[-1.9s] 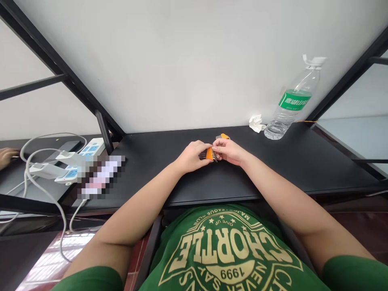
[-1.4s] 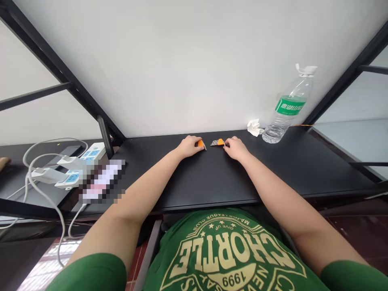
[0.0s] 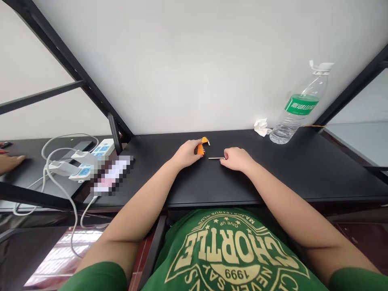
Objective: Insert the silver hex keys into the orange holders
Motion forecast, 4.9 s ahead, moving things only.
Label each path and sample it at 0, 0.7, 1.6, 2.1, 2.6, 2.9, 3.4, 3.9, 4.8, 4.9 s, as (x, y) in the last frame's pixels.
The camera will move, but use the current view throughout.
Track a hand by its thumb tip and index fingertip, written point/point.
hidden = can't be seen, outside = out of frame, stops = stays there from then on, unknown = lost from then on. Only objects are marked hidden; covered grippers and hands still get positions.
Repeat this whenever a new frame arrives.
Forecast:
orange hex key holder: (201, 150) (202, 148) (209, 152) (202, 149) (210, 152) (207, 151) (204, 150) (211, 152) stops
silver hex key: hidden (221, 152) (215, 157) (211, 160) stops
silver hex key: hidden hidden (214, 149) (213, 158) stops
silver hex key: hidden hidden hidden hidden (214, 150) (214, 149) (213, 158) hidden hidden hidden
left hand: (201, 155)/(203, 144) (203, 154)/(205, 142) (213, 159)/(213, 149) (203, 154)/(205, 142) (211, 158)/(213, 147) (207, 157)/(211, 146) (206, 156)/(209, 144) (211, 158)/(215, 149) stops
right hand: (223, 160)/(227, 160) (227, 154)/(224, 152) (216, 156)/(214, 151) (217, 159)/(220, 159) (215, 153)/(216, 152) (220, 154)/(218, 151) (218, 162)/(219, 161) (216, 153)/(215, 150) stops

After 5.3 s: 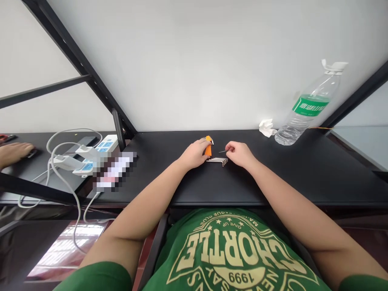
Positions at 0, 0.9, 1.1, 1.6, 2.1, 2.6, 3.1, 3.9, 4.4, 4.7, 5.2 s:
orange hex key holder: (209, 151) (216, 151) (208, 151) (205, 146) (206, 147) (206, 149) (213, 152) (205, 148) (207, 149) (207, 150) (213, 154)
large silver hex key: (215, 162) (215, 162) (215, 162) (215, 162) (212, 162) (217, 150) (217, 156) (208, 154) hidden hidden hidden
silver hex key: (216, 160) (216, 160) (216, 160) (216, 160) (216, 160) (216, 160) (216, 160) (216, 159) (216, 151) (217, 152) (217, 155)
left hand: (207, 156)/(213, 146) (216, 157)/(221, 146) (207, 156)/(213, 145) (206, 152)/(209, 140) (206, 153)/(210, 141) (207, 156)/(210, 144) (213, 158)/(215, 148) (206, 154)/(208, 142) (207, 156)/(209, 144) (209, 157)/(209, 146) (214, 160)/(216, 151)
right hand: (229, 155)/(226, 153) (221, 150)/(219, 152) (229, 153)/(228, 156) (226, 156)/(226, 154) (220, 162)/(221, 164) (225, 152)/(223, 153) (219, 155)/(216, 154) (225, 162)/(225, 162) (225, 152)/(221, 155) (225, 152)/(220, 155) (220, 155)/(216, 155)

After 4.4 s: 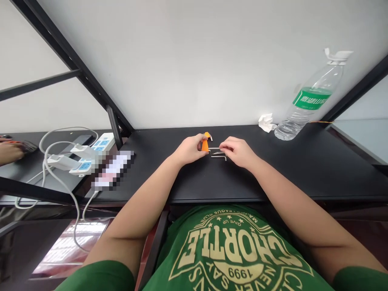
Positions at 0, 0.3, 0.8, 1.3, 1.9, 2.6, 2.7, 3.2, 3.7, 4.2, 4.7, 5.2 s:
orange hex key holder: (205, 146) (205, 147) (211, 151) (205, 147) (207, 151) (212, 154) (210, 152) (205, 149) (207, 150) (210, 151) (207, 149) (207, 151)
silver hex key: hidden hidden hidden hidden hidden hidden hidden (218, 156) (215, 148) (215, 150) hidden hidden
left hand: (206, 153)/(207, 141) (207, 154)/(208, 143) (213, 157)/(215, 148) (207, 154)/(209, 142) (208, 158)/(210, 148) (213, 159)/(214, 150) (212, 157)/(213, 148) (207, 154)/(209, 144) (208, 156)/(211, 144) (212, 157)/(213, 146) (209, 155)/(211, 144) (208, 156)/(211, 145)
right hand: (223, 149)/(220, 151) (224, 149)/(219, 152) (218, 152)/(215, 152) (225, 161)/(225, 161) (223, 151)/(218, 155) (221, 154)/(216, 155) (224, 151)/(219, 151) (226, 159)/(226, 160) (224, 149)/(219, 151) (221, 151)/(216, 153) (223, 147)/(217, 150) (224, 151)/(221, 152)

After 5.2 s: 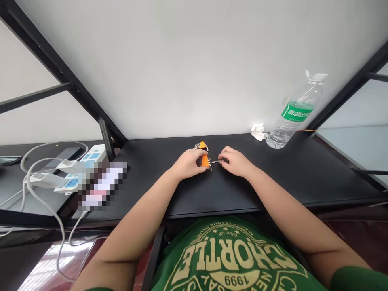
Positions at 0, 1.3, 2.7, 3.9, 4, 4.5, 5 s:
right hand: (221, 162)/(219, 162) (218, 161)/(211, 162) (223, 160)/(222, 163) (224, 160)/(225, 161) (223, 157)/(224, 158) (222, 155)/(222, 158) (222, 155)/(222, 160)

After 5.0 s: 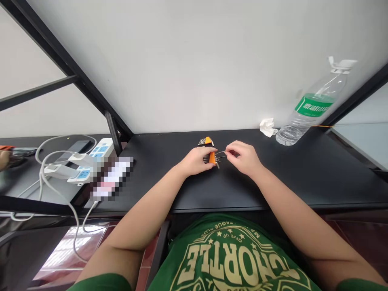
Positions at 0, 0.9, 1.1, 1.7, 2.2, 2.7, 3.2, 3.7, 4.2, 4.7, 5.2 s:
right hand: (228, 151)/(228, 156) (229, 152)/(228, 156) (230, 152)/(228, 155) (230, 153)/(227, 156) (226, 154)/(224, 159) (223, 157)/(218, 161) (218, 160)/(219, 166) (228, 154)/(226, 153) (228, 161)/(229, 161) (227, 154)/(224, 157) (228, 154)/(225, 157)

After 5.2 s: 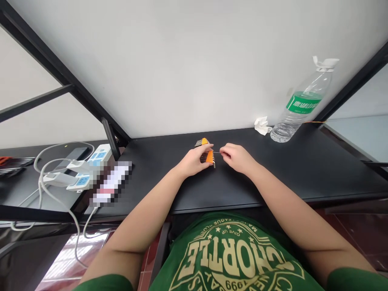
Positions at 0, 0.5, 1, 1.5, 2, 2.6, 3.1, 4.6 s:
orange hex key holder: (210, 157) (211, 157) (212, 155) (209, 157) (205, 154) stops
silver hex key: hidden hidden hidden hidden hidden (221, 152) (214, 160) (215, 161)
left hand: (210, 164)/(213, 146) (212, 165)/(215, 147) (212, 162)/(214, 144) (209, 163)/(214, 147) (205, 160)/(209, 143) (205, 158)/(207, 143) (206, 159)/(209, 144) (206, 157)/(206, 142)
right hand: (224, 154)/(221, 157) (221, 154)/(217, 158) (215, 150)/(221, 156) (216, 164)/(217, 160) (220, 158)/(221, 157) (229, 155)/(227, 154) (221, 162)/(218, 161) (221, 153)/(218, 150)

